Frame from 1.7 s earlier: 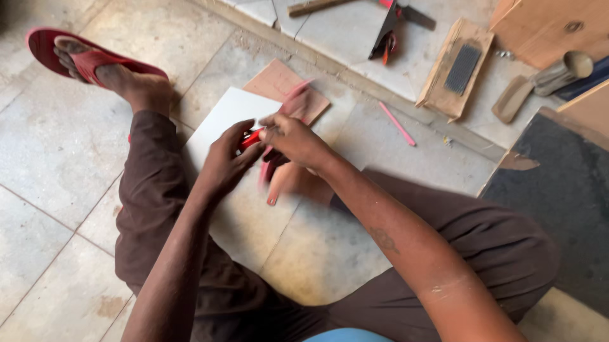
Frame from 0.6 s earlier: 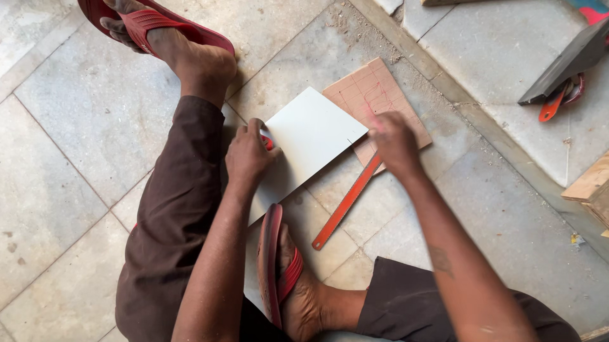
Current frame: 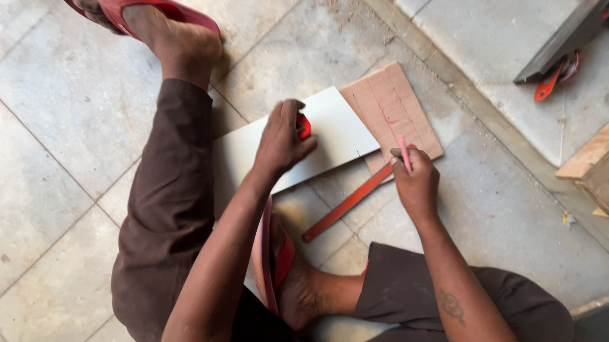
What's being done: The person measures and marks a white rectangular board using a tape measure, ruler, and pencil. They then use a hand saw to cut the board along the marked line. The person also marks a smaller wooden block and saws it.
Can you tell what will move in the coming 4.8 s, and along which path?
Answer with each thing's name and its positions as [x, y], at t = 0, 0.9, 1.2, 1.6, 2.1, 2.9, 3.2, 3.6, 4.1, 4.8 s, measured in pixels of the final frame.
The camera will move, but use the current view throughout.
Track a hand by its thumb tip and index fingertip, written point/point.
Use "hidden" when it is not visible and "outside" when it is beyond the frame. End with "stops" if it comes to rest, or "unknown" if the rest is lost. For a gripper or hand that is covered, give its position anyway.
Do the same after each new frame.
red tape measure: [303, 125] [350, 196] [315, 169] [318, 163] stops
pink pen: [405, 156] [374, 191] [402, 156] [386, 134] [386, 135] [385, 133] [384, 133] [382, 133] [398, 147] [442, 166]
left hand: [308, 140]/[297, 112] [362, 205]/[349, 184] [319, 174]/[313, 166] [314, 165]/[314, 162] stops
right hand: [394, 159]/[397, 150] [362, 181]/[360, 188] [393, 142]/[390, 151] [371, 133]/[375, 139] [370, 137]/[371, 138] [372, 137]/[374, 139] [370, 138]/[373, 141] [369, 138]/[373, 142] [393, 135]/[395, 125] [432, 155]/[420, 154]

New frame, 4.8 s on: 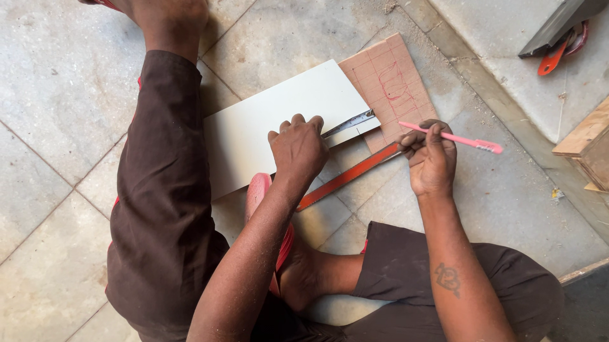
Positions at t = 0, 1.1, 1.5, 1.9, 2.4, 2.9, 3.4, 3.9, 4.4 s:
red tape measure: [320, 137] [319, 135] [319, 136] [318, 136] [320, 137] [321, 137] [323, 137] [345, 130] [344, 75]
pink pen: [451, 138] [405, 123] [404, 122] [404, 121] [407, 121] [420, 140] [429, 162] [434, 164] [395, 142]
left hand: [310, 141]/[315, 135] [310, 138]/[317, 130] [310, 137]/[317, 131] [310, 137]/[317, 130] [310, 141]/[315, 136] [313, 140]/[316, 136] [322, 137]/[319, 136] [348, 134]/[345, 135] [347, 80]/[343, 82]
right hand: [438, 126]/[424, 124] [373, 122]/[374, 124] [372, 121]/[372, 122] [371, 122]/[371, 122] [375, 122]/[374, 122] [396, 124]/[397, 121] [420, 131]/[416, 124] [424, 137]/[424, 128] [383, 126]/[389, 118]

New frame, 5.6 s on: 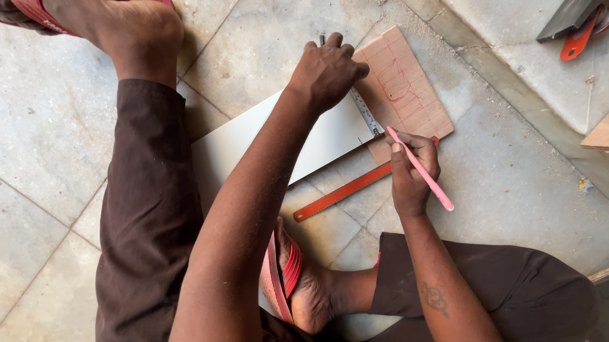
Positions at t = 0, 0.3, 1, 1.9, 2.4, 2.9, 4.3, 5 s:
pink pen: [420, 168] [423, 168] [405, 169] [397, 167] [412, 166] [398, 168] stops
right hand: [397, 145]/[401, 138] [402, 141]/[405, 138] [384, 144]/[390, 139] [377, 139]/[386, 138] [395, 139]/[398, 130] [377, 139]/[383, 137] stops

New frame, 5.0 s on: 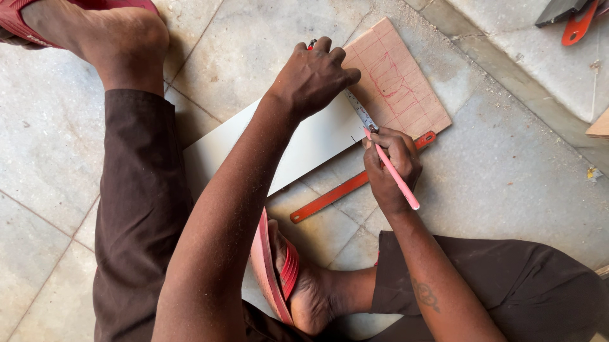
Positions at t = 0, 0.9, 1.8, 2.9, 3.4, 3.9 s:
red tape measure: [321, 58] [315, 69] [312, 65] stops
pink pen: [391, 168] [389, 166] [383, 162] [391, 177] [406, 176] [389, 174]
left hand: [338, 81]/[345, 76] [329, 81]/[333, 81] stops
right hand: [372, 141]/[376, 139] [375, 143]/[378, 134] [369, 140]/[375, 135] [378, 143]/[381, 125] [377, 145]/[380, 135] [365, 144]/[374, 142]

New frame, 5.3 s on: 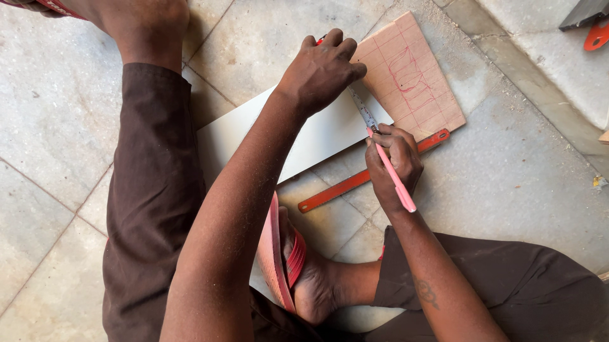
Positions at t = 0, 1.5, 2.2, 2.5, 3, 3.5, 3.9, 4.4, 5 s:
white laminated board: [288, 134] [288, 134] [288, 134] [288, 134] [271, 129] [274, 125] [277, 126] [287, 136] [283, 132]
red tape measure: [328, 50] [318, 218] [328, 224] [333, 226] stops
pink pen: [391, 170] [384, 171] [423, 96] [437, 85] stops
orange hacksaw blade: [371, 173] [371, 173] [386, 175] [390, 182] [420, 106] [355, 106] [355, 110] [360, 133] [378, 118]
left hand: [345, 74]/[350, 73] [341, 201]/[343, 192] [353, 192]/[350, 187] [360, 196]/[358, 181] [310, 179]/[276, 93] [295, 176]/[283, 92] [297, 178]/[286, 93] [297, 184]/[296, 102] [327, 162]/[333, 128]
right hand: [373, 140]/[378, 138] [415, 179]/[417, 183] [426, 140]/[423, 130] [415, 197]/[421, 187] [440, 176]/[442, 159] [381, 170]/[385, 157] [377, 187]/[380, 154] [380, 213]/[381, 174] [400, 204]/[407, 166]

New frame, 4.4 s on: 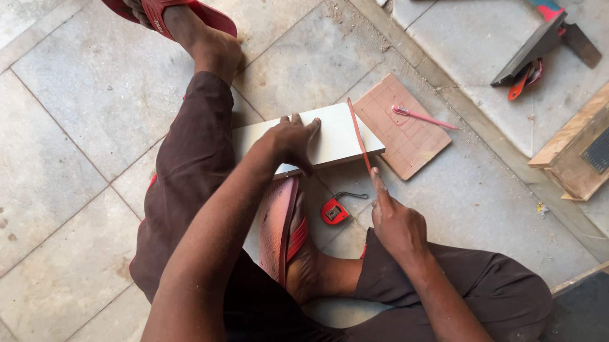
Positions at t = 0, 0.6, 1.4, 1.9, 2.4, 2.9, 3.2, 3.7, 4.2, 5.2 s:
white laminated board: [303, 144] [308, 142] [303, 72] [332, 82] [339, 69] [337, 55] [330, 50] [330, 50] [328, 55] [349, 42]
orange hacksaw blade: [362, 144] [383, 135] [404, 54] [425, 55] [444, 41] [445, 29] [444, 41] [441, 29] [444, 53] [454, 66]
left hand: [308, 178]/[316, 116] [338, 155]/[346, 128] [344, 68]/[358, 44] [368, 69]/[368, 62] [399, 53]/[400, 46] [410, 39]/[412, 32] [405, 34]/[404, 30] [402, 37]/[402, 30] [411, 47]/[402, 30] [424, 47]/[421, 35]
right hand: [375, 205]/[378, 168] [392, 195]/[399, 157] [407, 114]/[415, 98] [419, 123]/[422, 117] [432, 115]/[437, 106] [441, 100]/[452, 51] [434, 117]/[454, 67] [439, 110]/[452, 58] [449, 112]/[471, 72] [451, 120]/[456, 123]

